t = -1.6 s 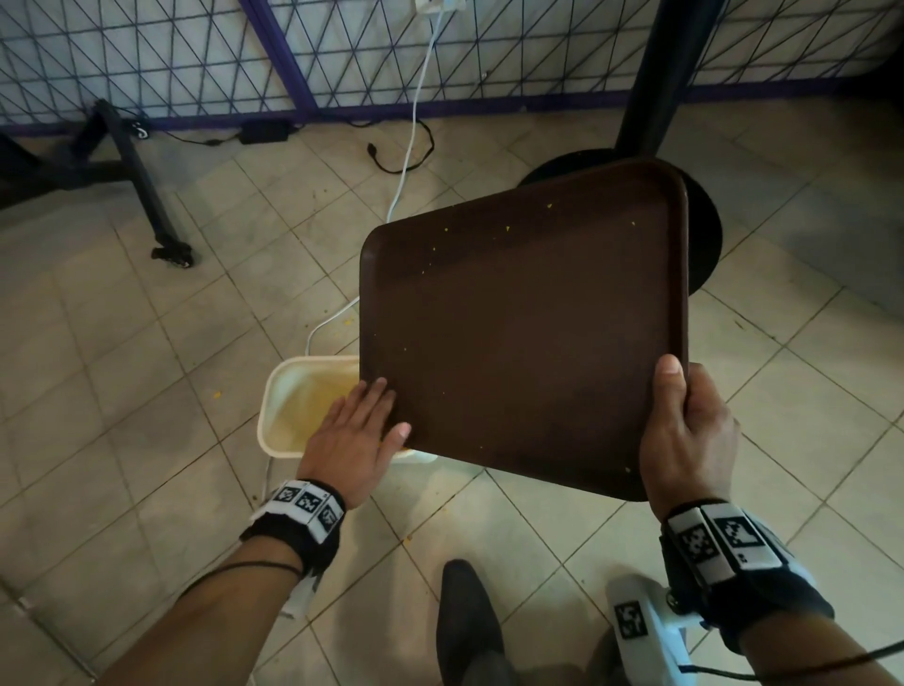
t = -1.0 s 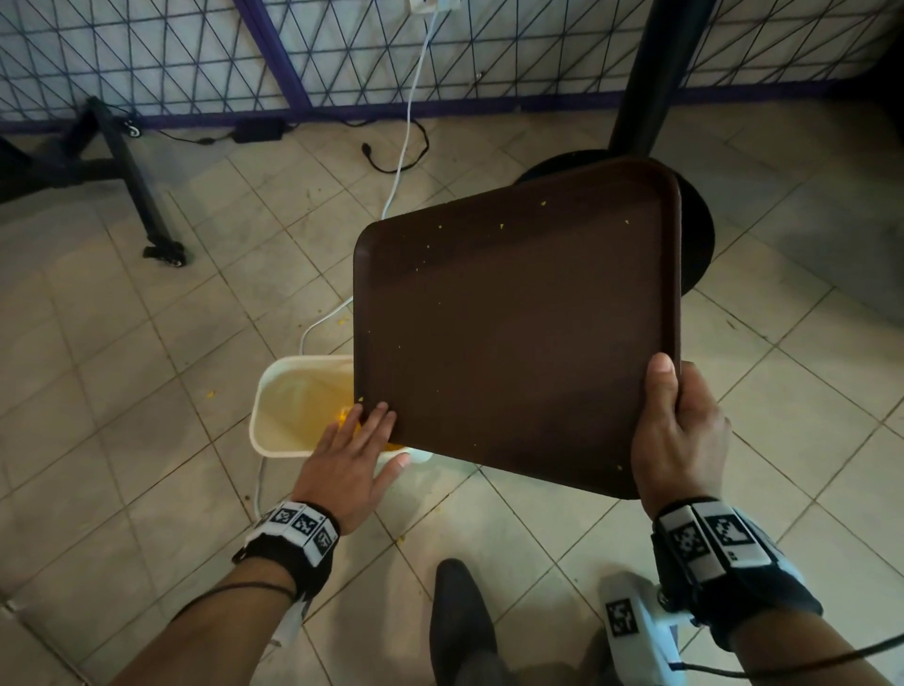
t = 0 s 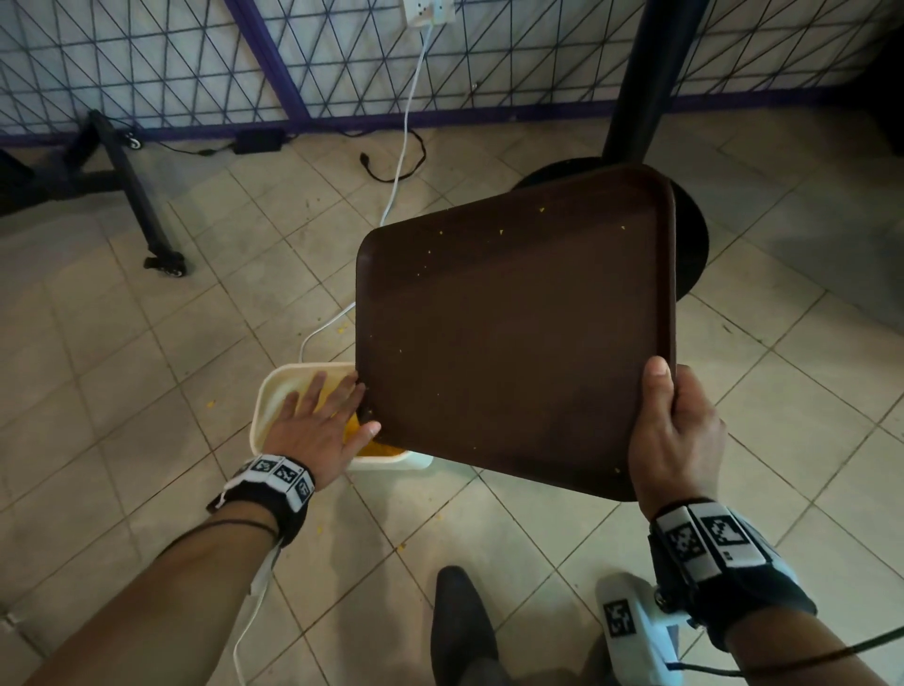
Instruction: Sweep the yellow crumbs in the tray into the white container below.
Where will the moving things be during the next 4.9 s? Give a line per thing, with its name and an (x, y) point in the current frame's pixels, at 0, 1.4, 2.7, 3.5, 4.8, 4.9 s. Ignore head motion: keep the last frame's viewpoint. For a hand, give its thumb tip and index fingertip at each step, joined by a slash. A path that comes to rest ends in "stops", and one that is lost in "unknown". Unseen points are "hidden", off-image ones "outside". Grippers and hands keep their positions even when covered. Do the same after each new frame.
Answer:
left hand: (372, 422)/(360, 384) (368, 456)/(357, 442) (595, 284)/(575, 225) (378, 319)/(361, 295) (411, 368)/(376, 343) (414, 314)/(381, 292)

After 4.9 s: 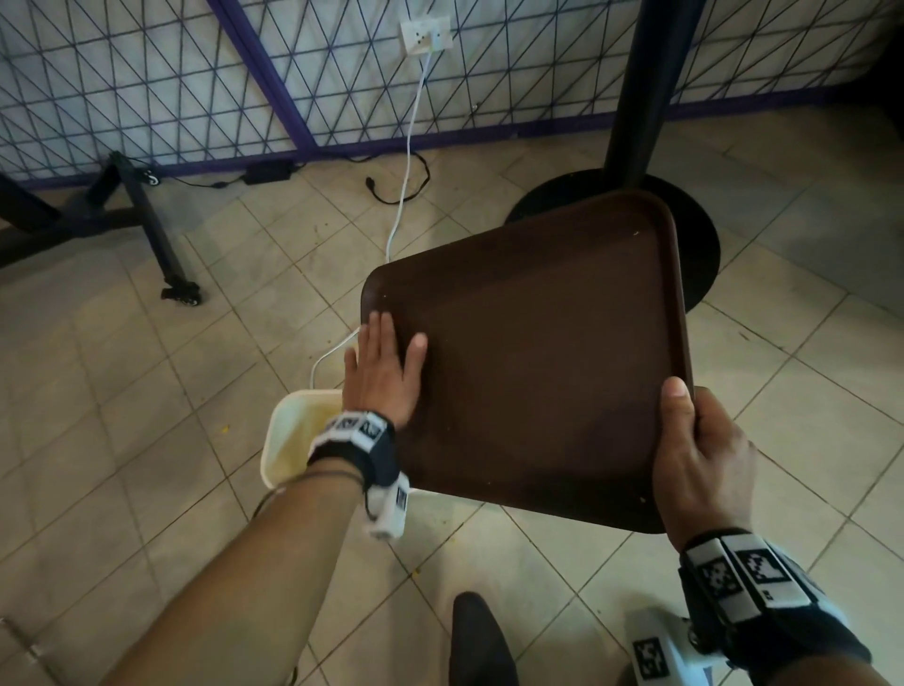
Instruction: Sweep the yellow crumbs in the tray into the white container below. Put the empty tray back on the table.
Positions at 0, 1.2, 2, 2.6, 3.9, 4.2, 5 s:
brown plastic tray: (527, 365) (527, 357) (556, 401) (839, 526) hidden outside outside
left hand: (417, 338)/(385, 316) (393, 482)/(386, 449) (360, 420)/(376, 430) (170, 587)/(193, 570) unknown
right hand: (679, 380)/(663, 429) (676, 371)/(657, 417) (723, 401)/(697, 443) outside unknown

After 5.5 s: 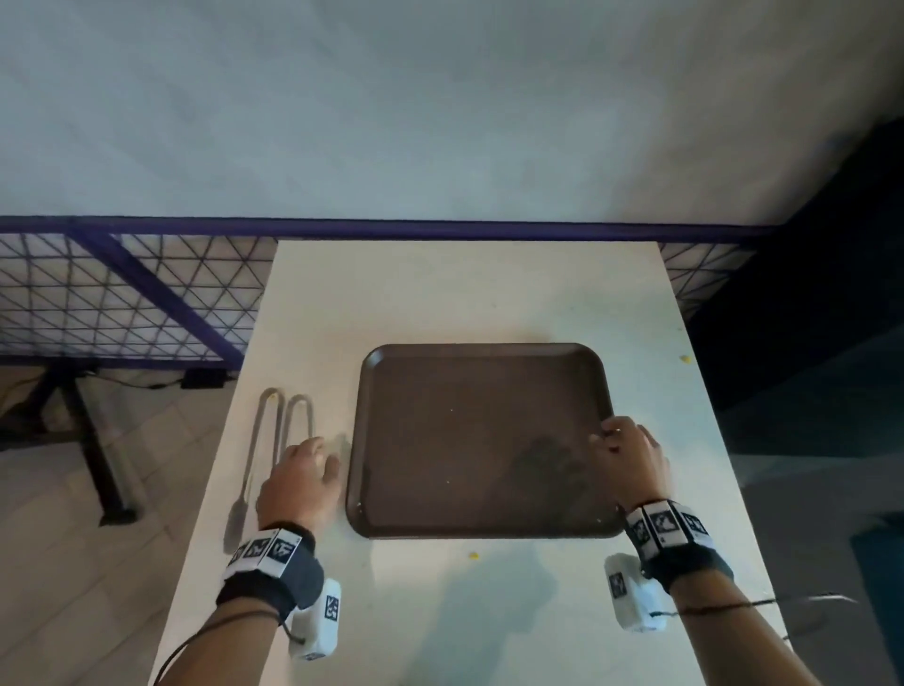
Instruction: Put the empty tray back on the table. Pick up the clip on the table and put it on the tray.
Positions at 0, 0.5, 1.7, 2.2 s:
metal tongs: (260, 464) (260, 464) (390, 416) (450, 425)
metal tongs: (292, 450) (292, 450) (469, 418) (519, 430)
left hand: (335, 456)/(328, 441) (230, 491)/(223, 473) (371, 465)/(371, 425) (436, 463)/(431, 431)
right hand: (594, 440)/(600, 428) (296, 498)/(318, 478) (485, 456)/(479, 448) (549, 468)/(537, 463)

